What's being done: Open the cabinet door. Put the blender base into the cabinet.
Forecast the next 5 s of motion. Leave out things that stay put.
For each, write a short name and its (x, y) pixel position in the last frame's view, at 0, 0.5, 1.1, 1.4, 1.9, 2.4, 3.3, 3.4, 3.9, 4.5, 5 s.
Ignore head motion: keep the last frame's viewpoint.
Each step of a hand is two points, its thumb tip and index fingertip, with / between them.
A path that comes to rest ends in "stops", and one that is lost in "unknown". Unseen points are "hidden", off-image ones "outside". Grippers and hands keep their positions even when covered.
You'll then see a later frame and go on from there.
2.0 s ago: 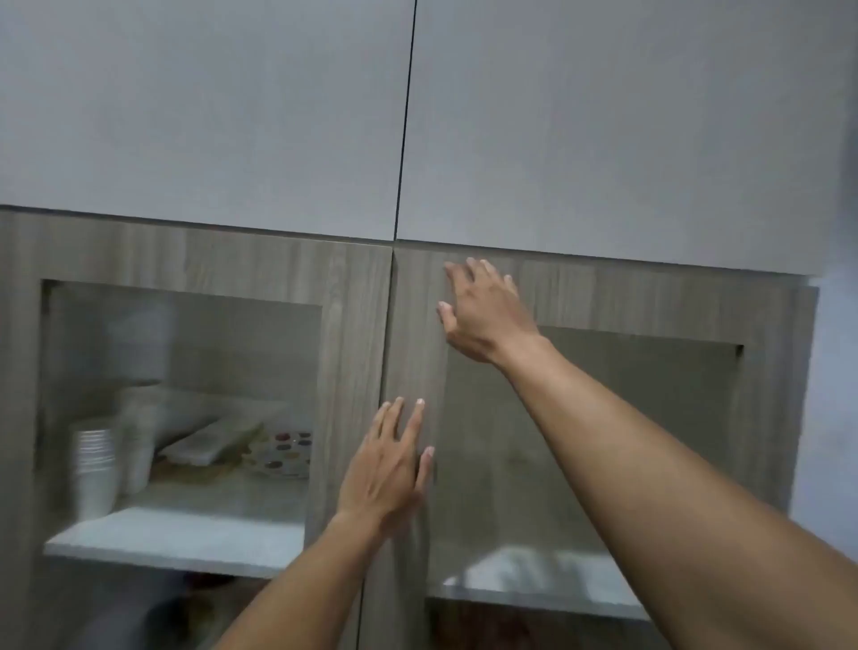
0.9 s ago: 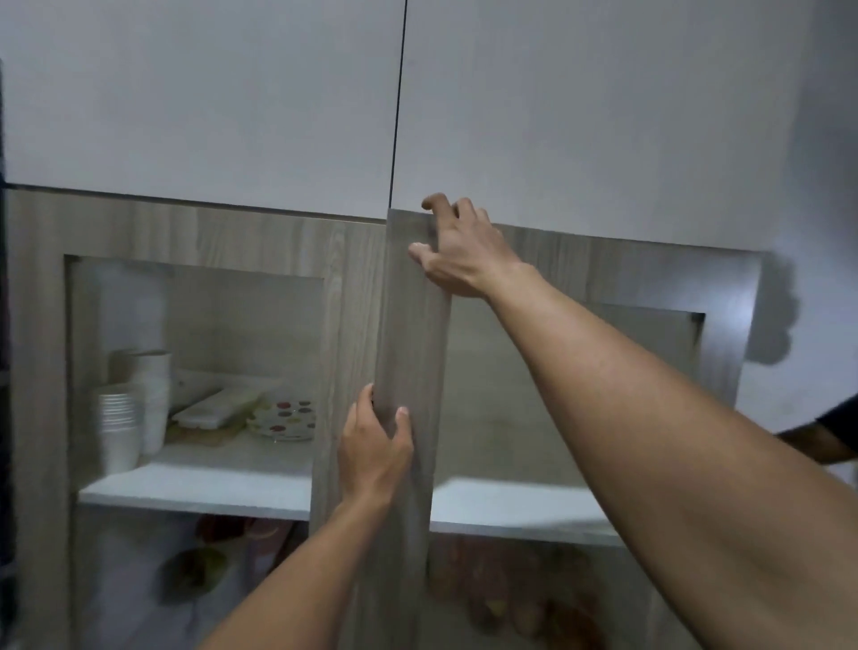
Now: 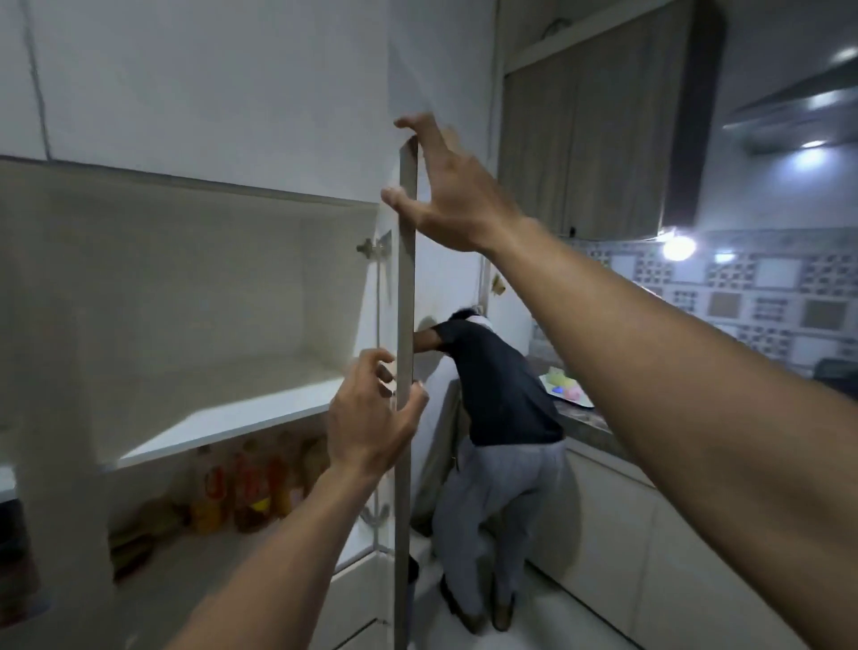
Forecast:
glass-panel cabinet door: (402, 429) (472, 428) (503, 395) (504, 390) (511, 389) (410, 419) stops
left hand: (422, 381)/(395, 361) (598, 376)/(546, 309) (650, 356)/(598, 304) (650, 354)/(600, 305) (650, 341)/(605, 300) (561, 330)/(540, 303) (79, 451)/(23, 422) outside outside outside unknown
right hand: (385, 194)/(398, 136) (588, 223)/(583, 178) (653, 243)/(635, 204) (651, 249)/(638, 208) (653, 246)/(641, 207) (581, 270)/(569, 237) (166, 387)/(159, 342) (91, 415)/(84, 366) outside outside outside

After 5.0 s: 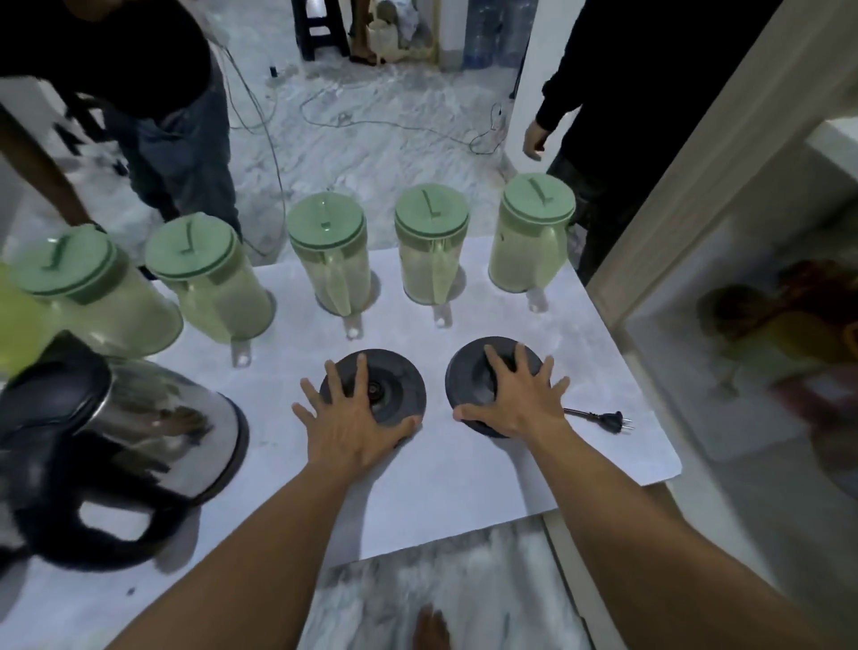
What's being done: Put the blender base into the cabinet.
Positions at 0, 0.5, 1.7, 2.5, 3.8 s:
round black kettle base: (374, 394) (373, 395) (392, 349) hidden hidden
round black kettle base with plug: (493, 385) (494, 380) (607, 388) hidden hidden
left hand: (420, 415)/(358, 354) (424, 434)/(363, 371) (446, 422)/(388, 320) unknown
right hand: (452, 409)/(491, 345) (459, 424)/(508, 370) (534, 434)/(631, 356) unknown

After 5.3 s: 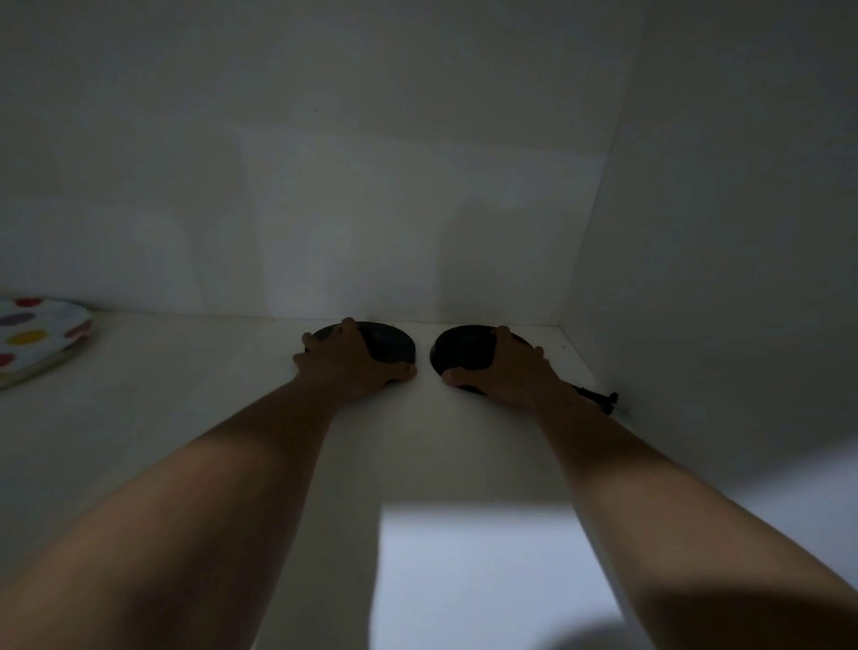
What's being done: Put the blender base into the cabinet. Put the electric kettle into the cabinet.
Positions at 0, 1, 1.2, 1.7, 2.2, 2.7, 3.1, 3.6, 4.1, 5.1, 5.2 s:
round black kettle base with plug: (479, 357) (487, 387) stops
left hand: (415, 369)/(349, 329) (264, 564)/(193, 384) unknown
right hand: (442, 374)/(499, 329) (390, 481)/(491, 357) unknown

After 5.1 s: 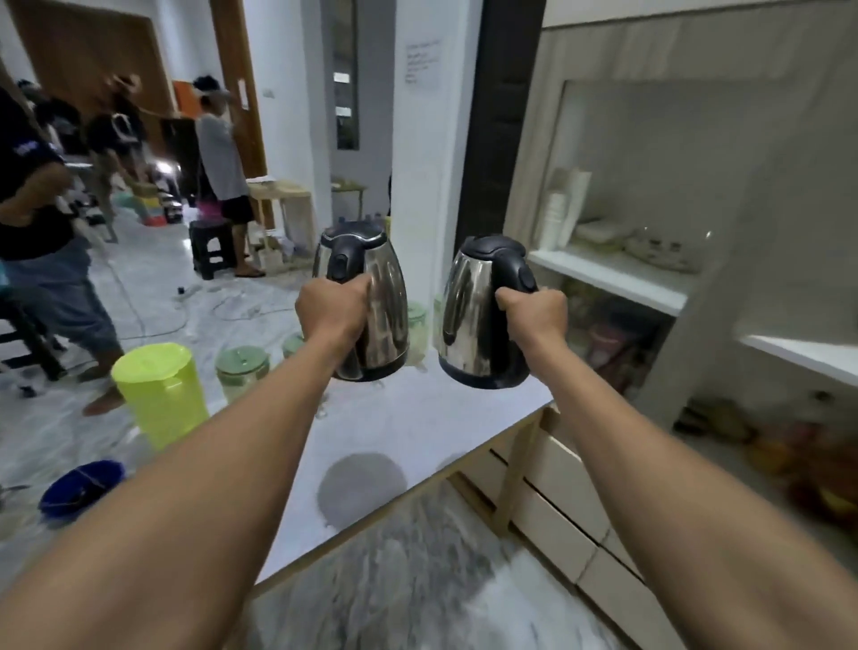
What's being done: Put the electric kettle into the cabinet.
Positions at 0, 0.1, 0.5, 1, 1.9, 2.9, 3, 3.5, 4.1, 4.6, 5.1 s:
steel electric kettle with silver-rimmed lid: (361, 302) (393, 291) (582, 270) outside outside outside outside outside outside stops
steel electric kettle with black lid: (485, 312) (520, 307) (748, 316) outside outside outside outside outside outside outside outside
left hand: (364, 276)/(359, 293) (399, 263)/(394, 279) (595, 234)/(581, 249) outside outside outside outside outside outside outside outside
right hand: (496, 293)/(508, 307) (534, 287)/(543, 300) (789, 291)/(801, 305) outside outside outside outside outside outside outside outside

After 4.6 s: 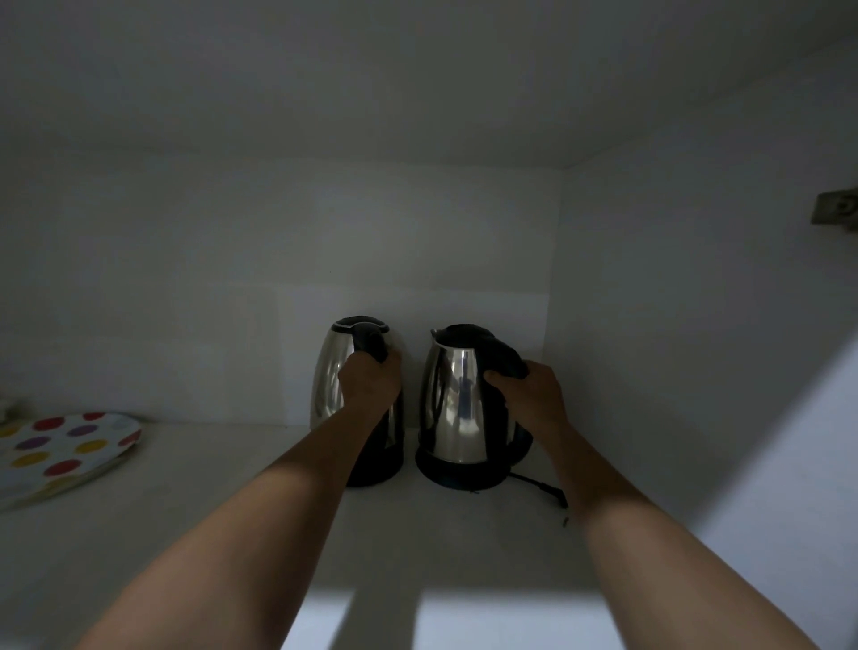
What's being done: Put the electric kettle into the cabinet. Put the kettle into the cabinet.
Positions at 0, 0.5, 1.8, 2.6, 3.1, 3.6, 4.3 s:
steel electric kettle with silver-rimmed lid: (357, 398) (356, 399) (384, 383) stops
left hand: (393, 350)/(384, 372) (406, 350)/(403, 383) (53, 540)/(56, 439) unknown
right hand: (486, 373)/(495, 383) (489, 376)/(505, 385) (243, 492)/(338, 409) unknown

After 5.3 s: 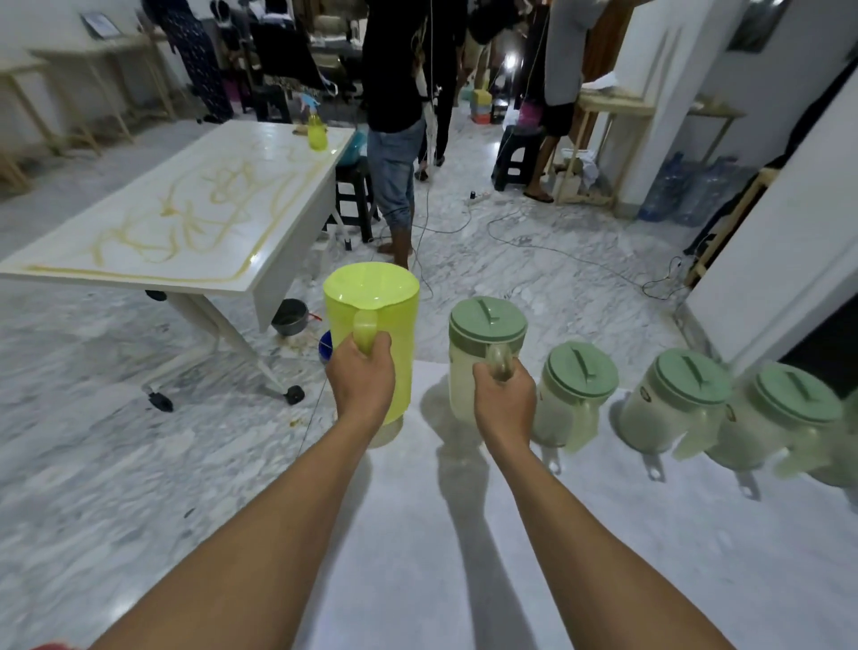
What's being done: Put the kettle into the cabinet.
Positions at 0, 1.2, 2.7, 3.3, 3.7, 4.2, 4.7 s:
lime-yellow plastic pitcher: (371, 340) outside hidden hidden hidden hidden hidden

